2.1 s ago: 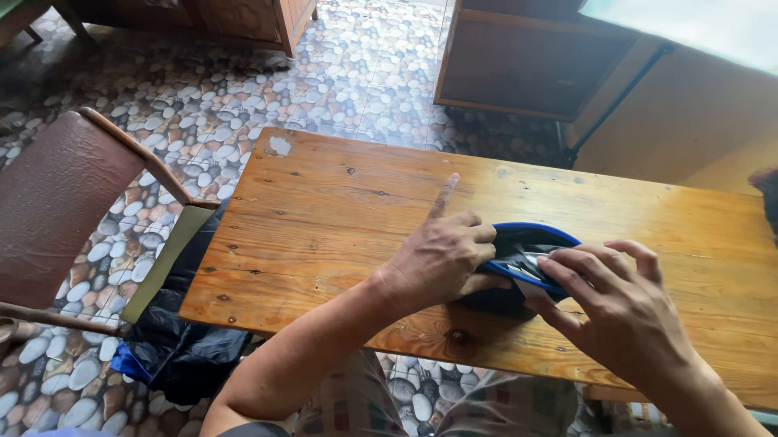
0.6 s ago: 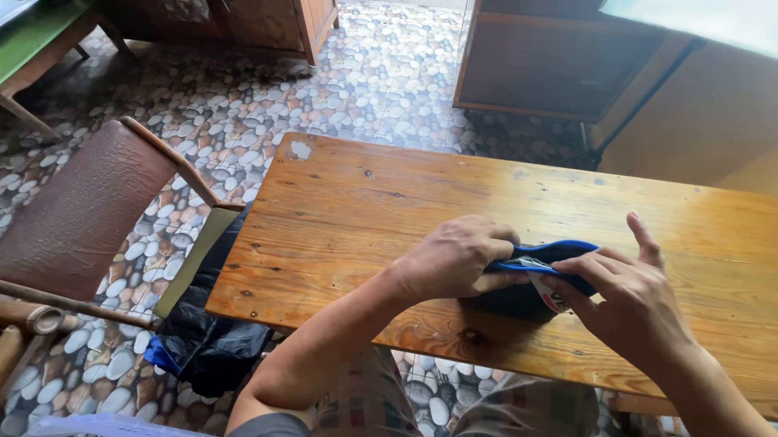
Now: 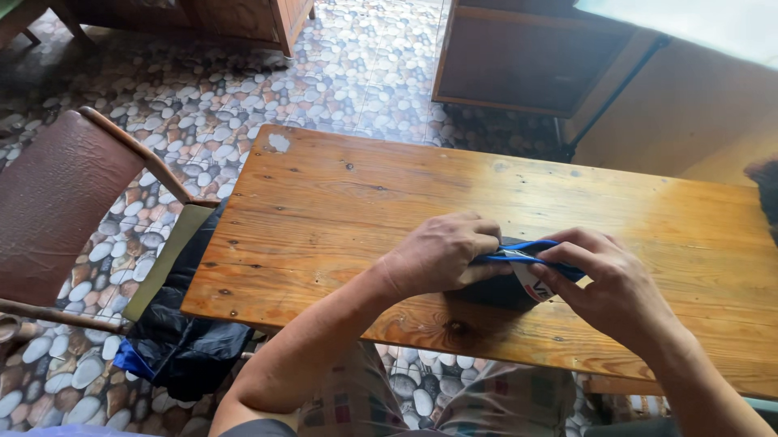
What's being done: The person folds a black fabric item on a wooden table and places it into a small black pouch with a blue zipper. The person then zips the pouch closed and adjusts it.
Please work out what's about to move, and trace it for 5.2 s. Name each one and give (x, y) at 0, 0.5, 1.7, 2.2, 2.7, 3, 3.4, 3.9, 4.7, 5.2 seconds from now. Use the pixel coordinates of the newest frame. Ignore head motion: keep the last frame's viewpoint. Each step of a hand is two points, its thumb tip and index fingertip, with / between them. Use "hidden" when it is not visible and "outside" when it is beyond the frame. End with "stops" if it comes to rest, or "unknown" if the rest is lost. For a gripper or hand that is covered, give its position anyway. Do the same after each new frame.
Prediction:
left hand: (508, 272)/(500, 257) (510, 276)/(486, 257) (514, 269)/(509, 260) (512, 267)/(507, 260) (517, 262)/(514, 254) (517, 261)/(506, 246) (500, 264)/(489, 237) (496, 260)/(485, 242) (488, 259)/(483, 246) (484, 271)/(470, 245)

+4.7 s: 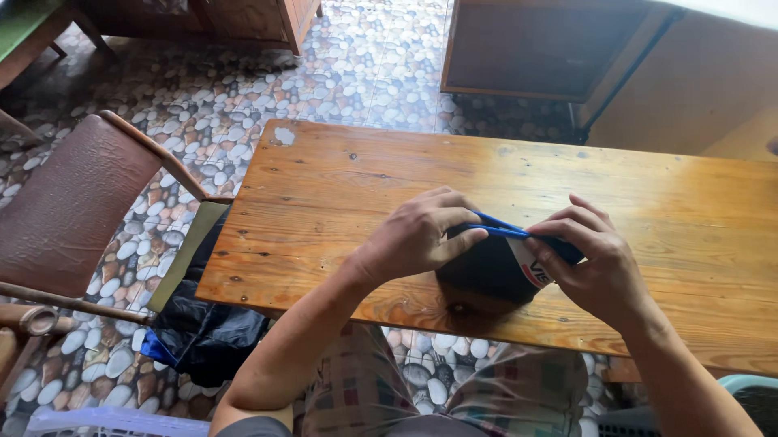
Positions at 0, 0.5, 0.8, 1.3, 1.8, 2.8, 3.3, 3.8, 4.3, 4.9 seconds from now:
small black pouch with blue zipper: (501, 257) (499, 261) (496, 262) (502, 260) (519, 267) stops
left hand: (484, 238)/(480, 226) (480, 250)/(466, 225) (475, 245)/(462, 236) (489, 243)/(497, 207) (520, 247)/(514, 238) (521, 249)/(512, 240) stops
right hand: (530, 247)/(529, 238) (526, 252)/(525, 241) (526, 248)/(525, 238) (529, 245)/(528, 237) (533, 268)/(548, 219) (554, 281)/(564, 249) (559, 275)/(572, 251) (560, 272)/(566, 261) stops

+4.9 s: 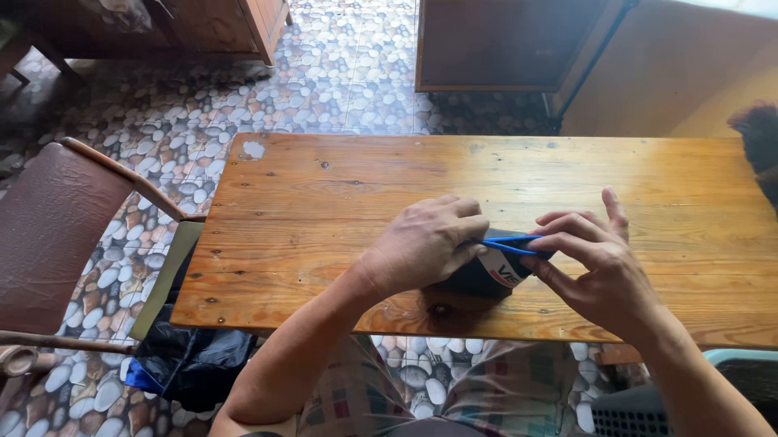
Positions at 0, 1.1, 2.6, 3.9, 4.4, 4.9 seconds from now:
left hand: (484, 248)/(474, 241) (485, 247)/(476, 239) (484, 249)/(473, 240) (483, 249)/(478, 241) (472, 253)/(470, 224) (470, 258)/(461, 239)
right hand: (524, 265)/(530, 256) (528, 272)/(545, 260) (524, 261)/(534, 249) (512, 259)/(504, 224) (499, 253)/(496, 244) (498, 255)/(495, 247)

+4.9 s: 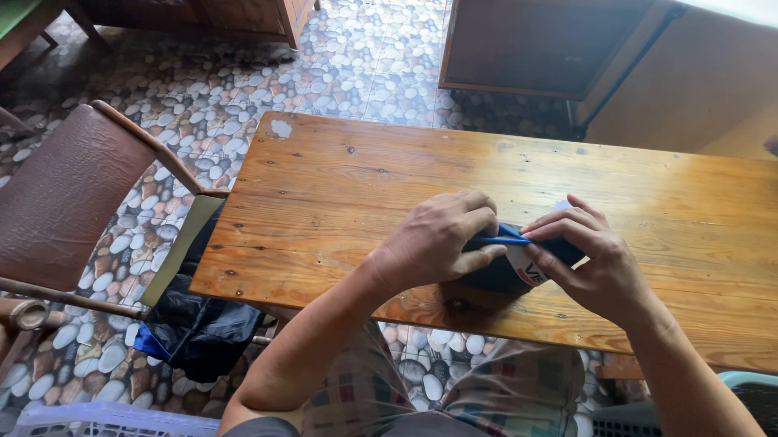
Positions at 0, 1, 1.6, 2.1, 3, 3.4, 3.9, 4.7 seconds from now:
small black pouch with blue zipper: (507, 261) (493, 262) (491, 264) (490, 261) (483, 261) (483, 259) (476, 260) (482, 264)
left hand: (501, 254)/(493, 234) (493, 247)/(489, 239) (485, 243)/(480, 240) (476, 250)/(470, 205) (468, 238)/(477, 226) (468, 236)/(471, 224) (469, 235)/(468, 223) (461, 242)/(460, 234)
right hand: (528, 254)/(527, 245) (503, 254)/(499, 233) (500, 250)/(505, 238) (501, 247)/(502, 238) (504, 246)/(502, 238) (505, 245)/(503, 238) (466, 247)/(465, 225) (432, 238)/(440, 237)

